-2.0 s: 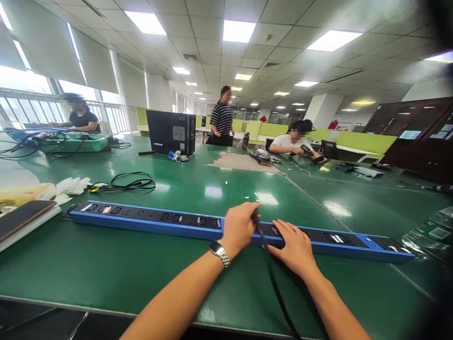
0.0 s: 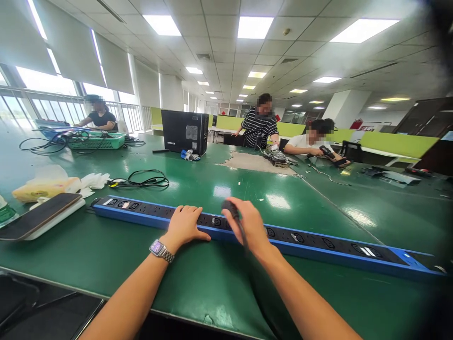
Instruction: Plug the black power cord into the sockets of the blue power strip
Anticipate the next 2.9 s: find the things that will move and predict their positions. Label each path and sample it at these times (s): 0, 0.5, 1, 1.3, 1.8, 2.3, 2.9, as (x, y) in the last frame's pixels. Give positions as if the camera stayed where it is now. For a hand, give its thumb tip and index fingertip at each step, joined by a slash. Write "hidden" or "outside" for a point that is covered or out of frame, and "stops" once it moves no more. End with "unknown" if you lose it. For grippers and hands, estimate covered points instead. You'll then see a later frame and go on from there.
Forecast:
black power cord with plug: (229, 208) (206, 218) (200, 223) (205, 219) (273, 224) (298, 234) (292, 233)
left hand: (209, 237)/(204, 210) (202, 229)/(205, 209) (201, 226)/(212, 203) (206, 221)/(211, 213) (275, 228)/(276, 219) (292, 237)/(293, 228) (234, 237)/(228, 212)
right hand: (226, 210)/(226, 200) (203, 219)/(206, 219) (207, 226)/(203, 210) (240, 219)/(239, 205) (315, 221)/(306, 221) (308, 224)/(301, 222) (283, 235)/(282, 226)

